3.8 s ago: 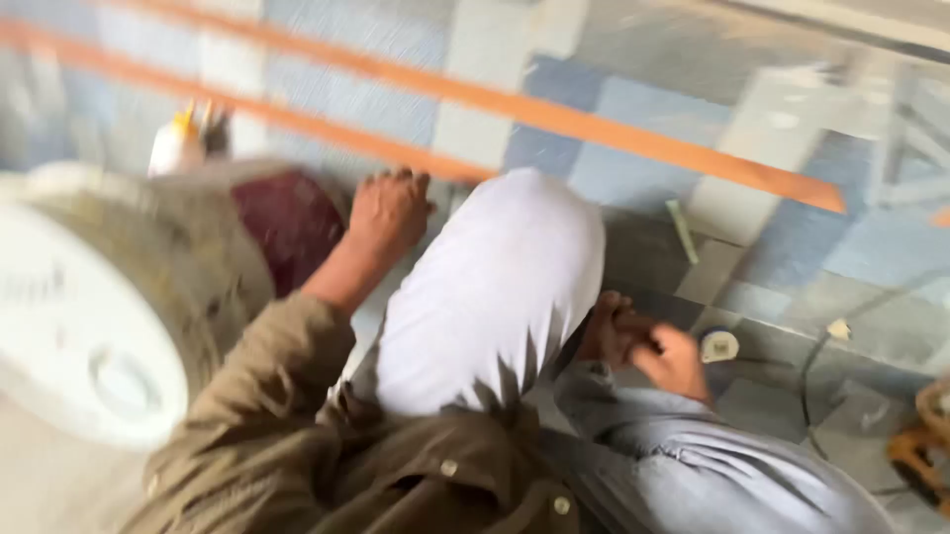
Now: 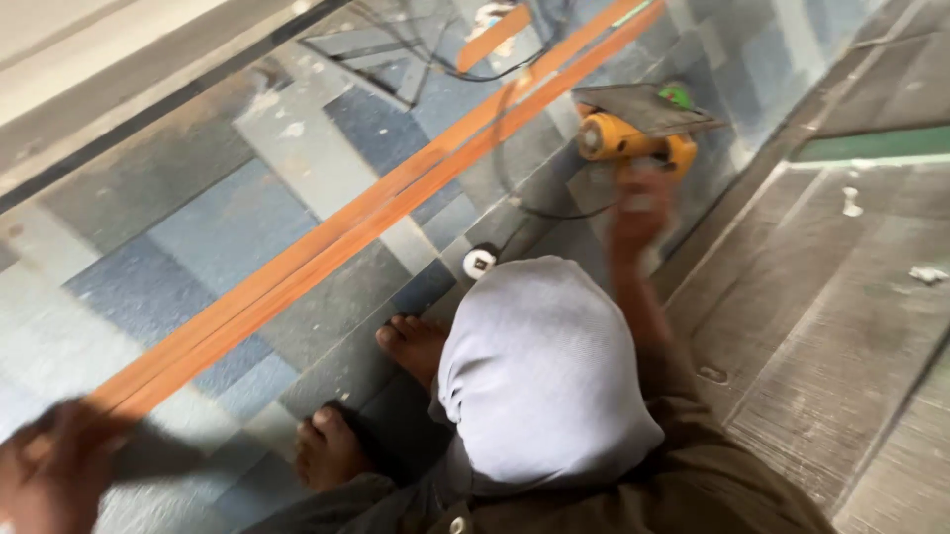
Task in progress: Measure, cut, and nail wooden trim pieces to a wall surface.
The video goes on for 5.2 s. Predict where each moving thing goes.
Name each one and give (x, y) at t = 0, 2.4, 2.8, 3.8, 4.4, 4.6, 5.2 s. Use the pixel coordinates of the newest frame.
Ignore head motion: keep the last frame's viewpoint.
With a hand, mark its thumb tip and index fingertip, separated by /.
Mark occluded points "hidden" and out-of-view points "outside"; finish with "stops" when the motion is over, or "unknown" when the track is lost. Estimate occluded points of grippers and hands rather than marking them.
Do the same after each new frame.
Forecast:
hammer with wooden handle: hidden hidden hidden hidden (224, 364) (269, 358) (311, 302)
long wooden trim strip: (334, 231) (215, 245) stops
long wooden trim strip: (334, 255) (230, 265) stops
left hand: (129, 429)/(98, 398) outside outside unknown
right hand: (611, 184)/(629, 172) (87, 129)/(77, 106) (177, 243)/(164, 230) (129, 371)/(115, 367) (260, 366)/(262, 343) (302, 353)/(309, 333) (353, 311)/(356, 292)

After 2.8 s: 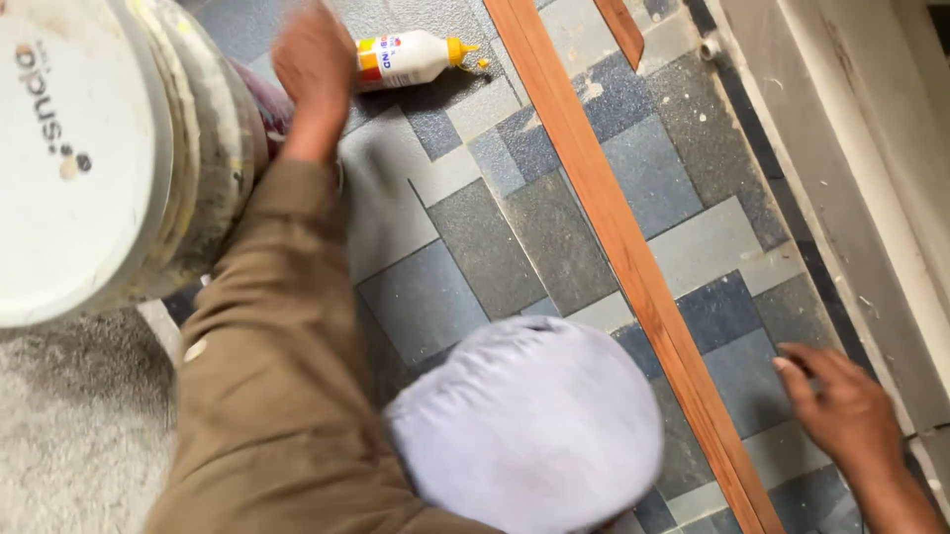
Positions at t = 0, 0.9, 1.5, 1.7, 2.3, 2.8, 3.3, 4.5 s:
hammer with wooden handle: hidden hidden (617, 319) (591, 330) (591, 328) (634, 329) outside outside
long wooden trim strip: (612, 208) (612, 208) (612, 208) (612, 208) (612, 208) (612, 208) (612, 208) (690, 341)
long wooden trim strip: (591, 220) (591, 220) (591, 220) (591, 220) (591, 220) (591, 220) (591, 220) (690, 359)
white glue bottle with yellow cap: (401, 59) (401, 59) (434, 101) (390, 99) (389, 102) (389, 102) hidden hidden
right hand: (778, 359)/(784, 346) (697, 329)/(702, 319) (606, 355)/(620, 353) (589, 369)/(598, 369) (580, 378)/(586, 371) (610, 382)/(617, 376) outside outside

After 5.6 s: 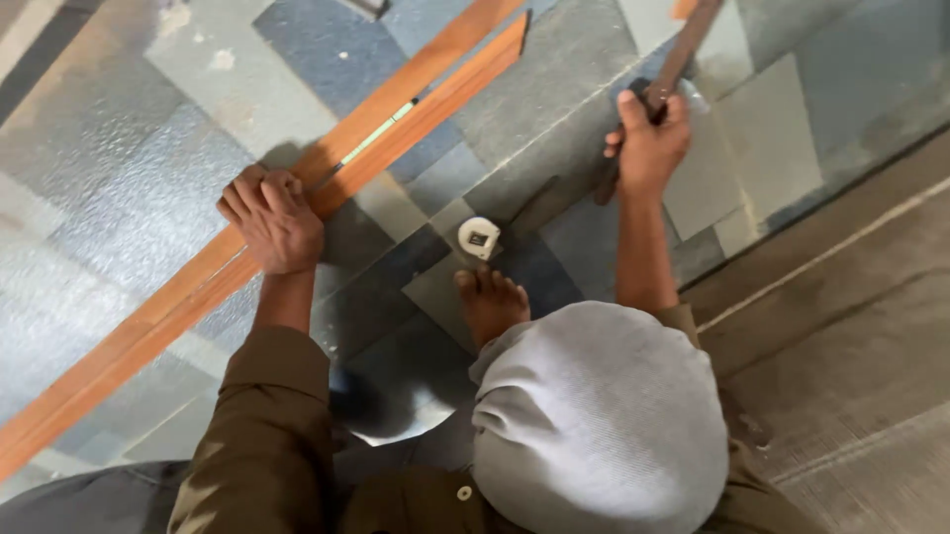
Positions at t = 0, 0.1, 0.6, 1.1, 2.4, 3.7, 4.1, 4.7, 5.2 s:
hammer with wooden handle: (671, 71) (664, 79) (621, 153) (621, 153) (634, 55) (521, 66) (503, 79) (519, 87) (425, 226)
long wooden trim strip: (267, 206) (276, 207) (245, 208) (238, 206) (148, 229) stops
light green pencil: (377, 133) (377, 133) (384, 141) (602, 3) (649, 4) stops
left hand: (295, 178)/(288, 174) (292, 178)/(285, 175) (258, 165)/(252, 164) (251, 174)/(245, 178) (467, 42)/(468, 23) (458, 42)/(442, 12) (456, 42)/(439, 7) (443, 49)/outside (339, 129)/(355, 75)
right hand: (625, 97)/(639, 103) (633, 98)/(646, 106) (420, 178)/(413, 158) (600, 44)/outside (543, 163)/(566, 118) (533, 156)/(536, 109) (529, 155)/(524, 108) (524, 148)/(532, 104) (540, 143)/(571, 90)

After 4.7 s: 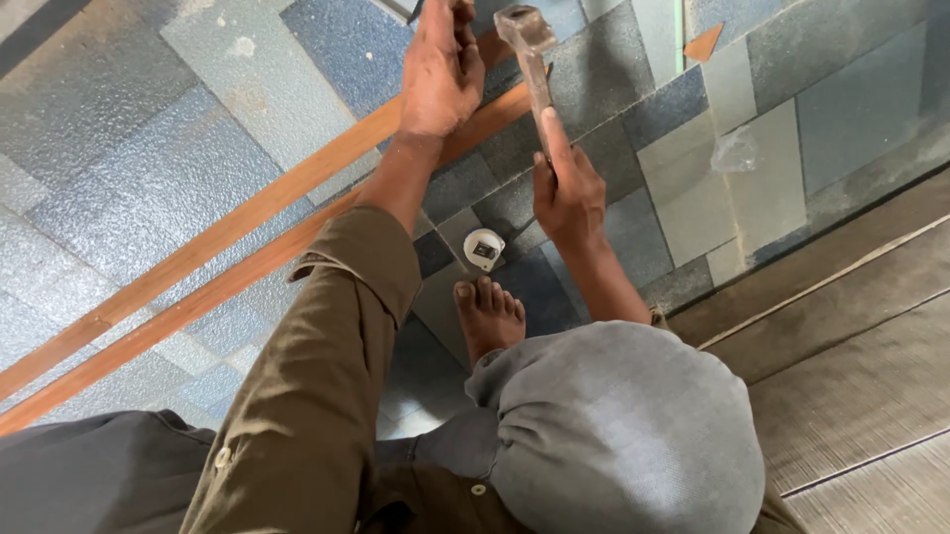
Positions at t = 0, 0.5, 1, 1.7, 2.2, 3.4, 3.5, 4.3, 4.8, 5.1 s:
hammer with wooden handle: (537, 89) (576, 66) (454, 70) (478, 114) (408, 130) (384, 90) (387, 87) (395, 65) (284, 105) (256, 164)
left hand: (467, 47)/outside (359, 120)/(378, 67) (42, 399)/(10, 400) (112, 331)/(101, 337) (335, 297)/(313, 280) (304, 47)/(270, 32) (304, 48)/(269, 31) (213, 63)/(188, 11) (80, 369)/(71, 361) (129, 393)/(118, 396)
right hand: (541, 151)/(552, 108) (557, 147)/(592, 96) (453, 174)/(452, 113) (479, 198)/(472, 144) (434, 202)/(428, 144) (418, 161)/(387, 113) (422, 162)/(390, 115) (416, 156)/(397, 104) (313, 176)/(258, 133) (265, 220)/(223, 177)

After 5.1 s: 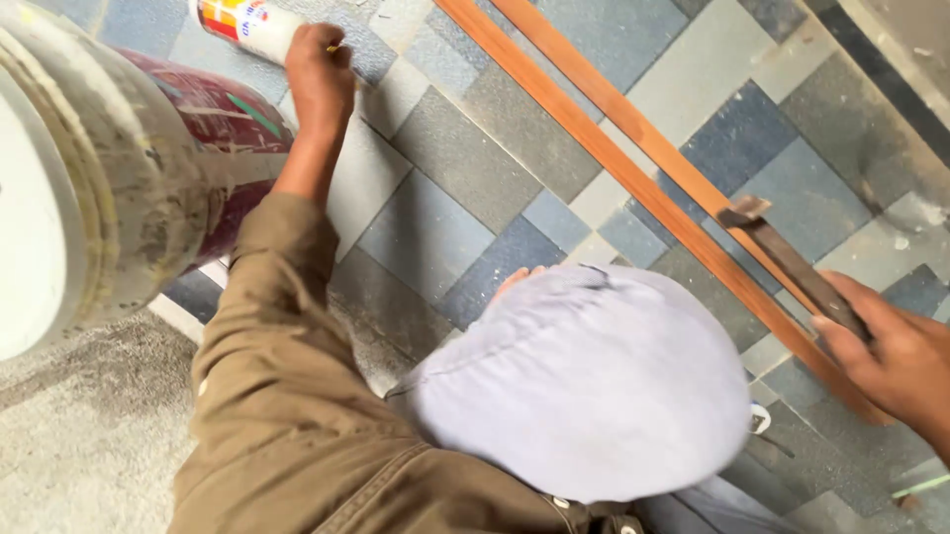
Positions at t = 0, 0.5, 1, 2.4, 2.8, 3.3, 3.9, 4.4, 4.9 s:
hammer with wooden handle: (794, 267) (666, 265) (771, 251) (773, 263) (792, 254) (703, 238) (727, 250) (727, 242) (730, 232)
left hand: (343, 50)/(341, 39) (430, 67)/(424, 64) (751, 169)/(764, 170) (746, 186)/(797, 174) (729, 216)/(761, 207) (461, 93)/(453, 86) (431, 35)/(433, 32) (405, 59)/(408, 52) (519, 93)/(547, 74)
right hand: (814, 318)/(822, 271) (671, 320)/(688, 285) (732, 296)/(764, 277) (742, 306)/(790, 287) (737, 294)/(773, 279) (660, 282)/(694, 266) (689, 290)/(714, 267) (689, 284)/(714, 260) (690, 277)/(720, 251)

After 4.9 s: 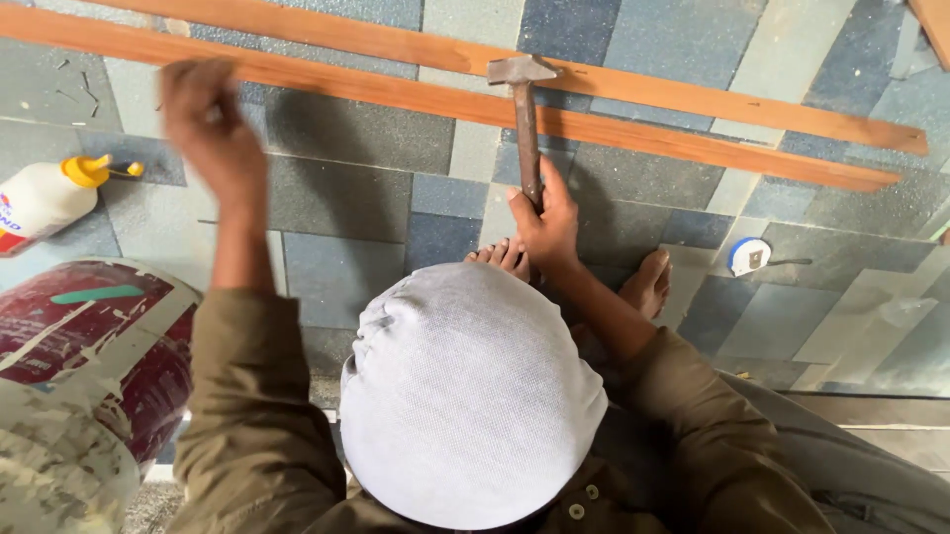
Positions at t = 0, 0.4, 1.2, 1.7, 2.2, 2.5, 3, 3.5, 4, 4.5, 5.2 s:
hammer with wooden handle: (527, 131) (540, 127) (513, 129) (504, 121) (513, 117) (515, 110) (502, 117) (496, 124) (468, 130) (484, 114) (435, 92)
left hand: (224, 94)/(230, 63) (418, 49)/(422, 45) (460, 69)/(449, 54) (458, 68)/(444, 57) (441, 68)/(452, 49) (448, 72)/(446, 47) (449, 70)/(447, 47) (155, 73)/(142, 74) (198, 77)/(199, 71) (360, 35)/(360, 28) (363, 33)/(357, 27)
right hand: (511, 194)/(529, 153) (525, 186)/(548, 148) (522, 186)/(536, 137) (521, 185)/(525, 142) (525, 185)/(532, 143) (528, 179)/(529, 133) (520, 179)/(523, 132) (503, 187)/(513, 135) (485, 192)/(487, 142) (496, 175)/(501, 124) (460, 151)/(454, 99)

